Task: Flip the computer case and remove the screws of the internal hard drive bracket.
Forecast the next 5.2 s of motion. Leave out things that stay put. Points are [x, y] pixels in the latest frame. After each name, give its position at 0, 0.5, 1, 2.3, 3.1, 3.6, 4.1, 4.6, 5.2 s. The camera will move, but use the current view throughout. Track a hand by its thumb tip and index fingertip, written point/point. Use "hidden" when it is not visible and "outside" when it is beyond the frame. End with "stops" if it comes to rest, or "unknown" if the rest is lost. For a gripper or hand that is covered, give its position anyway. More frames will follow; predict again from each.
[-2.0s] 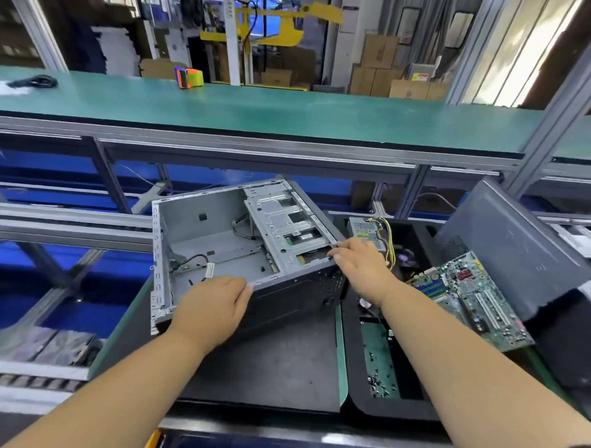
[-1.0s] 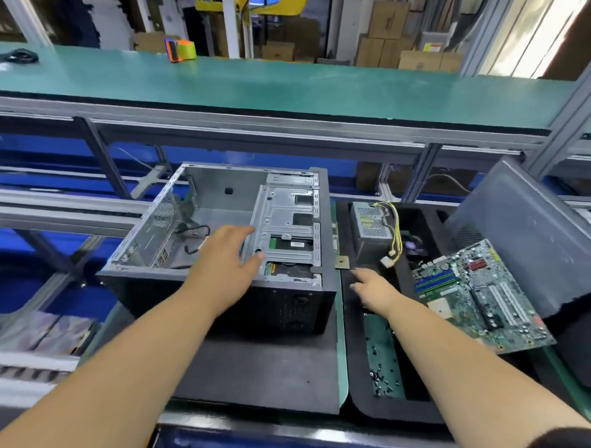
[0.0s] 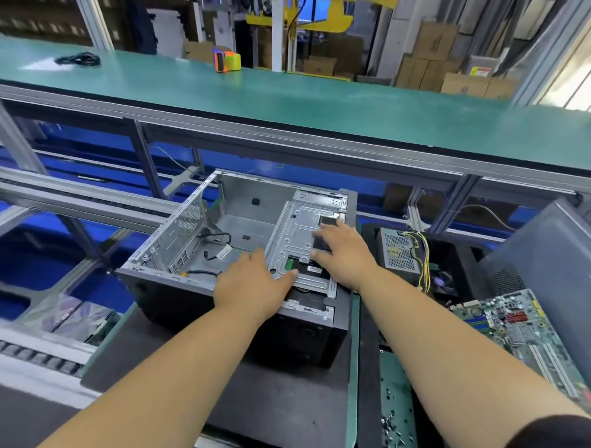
open black computer case: [248, 259] [231, 259] [207, 270] [249, 275] [241, 274] [242, 274] [243, 274] [242, 268] [242, 268]
left hand: [295, 267]/[261, 258] [265, 272]/[232, 245] [212, 278]/[199, 239] [171, 289]/[140, 257] [160, 258]/[162, 231] [169, 259]/[147, 232] [171, 251]/[160, 226] [344, 308]/[355, 276] [426, 330]/[436, 306]
right hand: [311, 251]/[314, 230] [294, 254]/[306, 235] [258, 266]/[280, 253] [327, 241]/[343, 231] [323, 280]/[351, 298] [343, 279]/[353, 284] [332, 290]/[344, 300] [444, 336]/[438, 341] [444, 418]/[463, 399]

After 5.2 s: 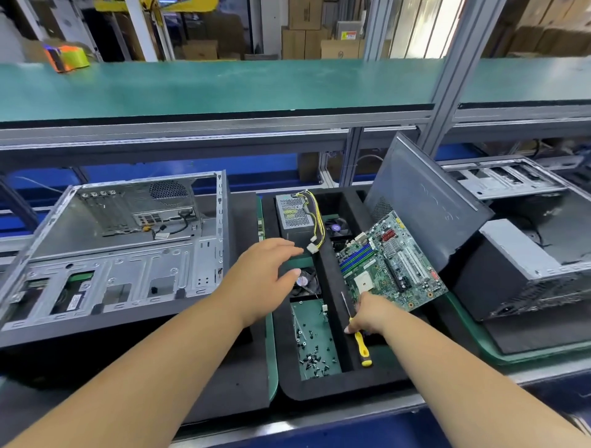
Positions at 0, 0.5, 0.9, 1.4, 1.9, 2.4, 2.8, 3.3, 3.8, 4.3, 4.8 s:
yellow and black screwdriver: [357, 334] [339, 281] [269, 245] [95, 209] outside [23, 214] [12, 215] [1, 214] outside outside outside
left hand: [296, 266]/[303, 245] [302, 251]/[299, 227] [228, 225]/[239, 230] [84, 241]/[87, 241] [69, 272]/[73, 247] [93, 268]/[91, 255] [92, 266]/[89, 255] [106, 259]/[92, 255] [105, 255]/[80, 262] [104, 255]/[85, 263] [97, 261]/[89, 259]
right hand: [345, 332]/[359, 312] [333, 281]/[330, 278] [274, 241]/[262, 238] [145, 197]/[144, 197] [49, 201]/[58, 201] [53, 209]/[64, 204] [44, 215]/[43, 197] [44, 204]/[29, 194] [34, 192]/[24, 201] [8, 193]/[21, 218] [33, 180]/[31, 197]

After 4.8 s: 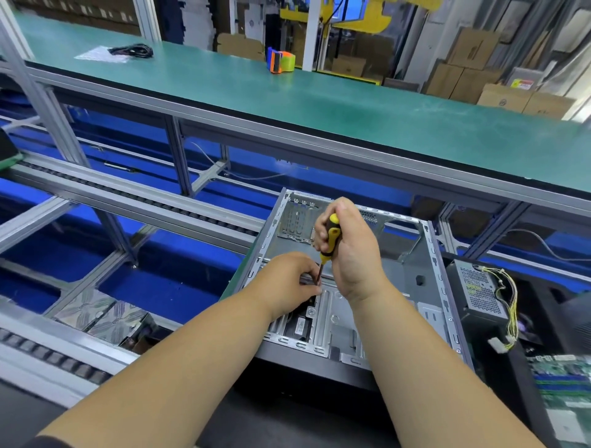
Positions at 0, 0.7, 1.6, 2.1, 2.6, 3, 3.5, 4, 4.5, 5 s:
right hand: [333, 206]/[326, 222] [331, 209]/[322, 221] [338, 209]/[313, 227] [334, 212]/[332, 225] [330, 210]/[310, 226] [331, 210]/[328, 222] [341, 208]/[322, 223] [331, 207]/[322, 220] [341, 204]/[325, 219] [353, 204]/[329, 224]

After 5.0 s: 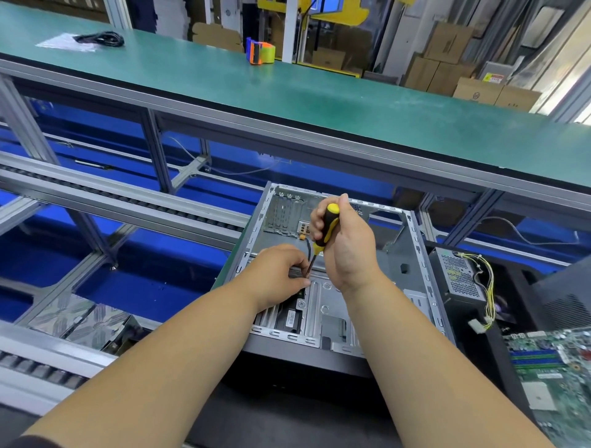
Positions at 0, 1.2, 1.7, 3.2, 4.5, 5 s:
left hand: [311, 280]/[306, 274] [301, 281]/[306, 277] [308, 279]/[308, 274] [315, 263]/[323, 257] [312, 280]/[309, 273] [314, 281]/[308, 277]
right hand: [339, 195]/[317, 215] [311, 202]/[307, 215] [319, 202]/[318, 219] [321, 206]/[322, 223] [322, 188]/[313, 212] [324, 193]/[303, 215]

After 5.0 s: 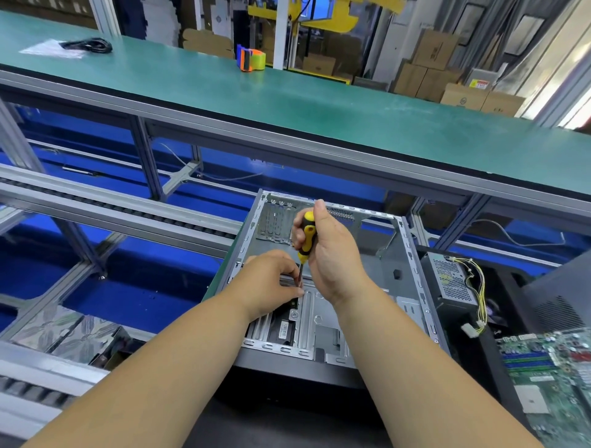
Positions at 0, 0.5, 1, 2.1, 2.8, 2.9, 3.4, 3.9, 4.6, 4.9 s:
right hand: [315, 202]/[294, 225] [315, 202]/[308, 222] [335, 202]/[306, 227] [327, 199]/[312, 219] [309, 214]/[302, 229] [310, 211]/[307, 222] [320, 205]/[312, 221] [312, 213]/[310, 223] [308, 210]/[304, 220] [302, 206]/[294, 224]

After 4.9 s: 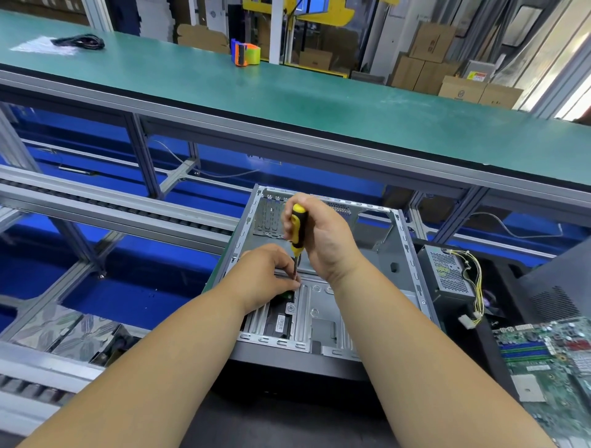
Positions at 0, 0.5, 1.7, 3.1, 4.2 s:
right hand: [297, 199]/[288, 217] [309, 200]/[301, 218] [314, 194]/[301, 213] [307, 196]/[290, 224] [307, 193]/[291, 217]

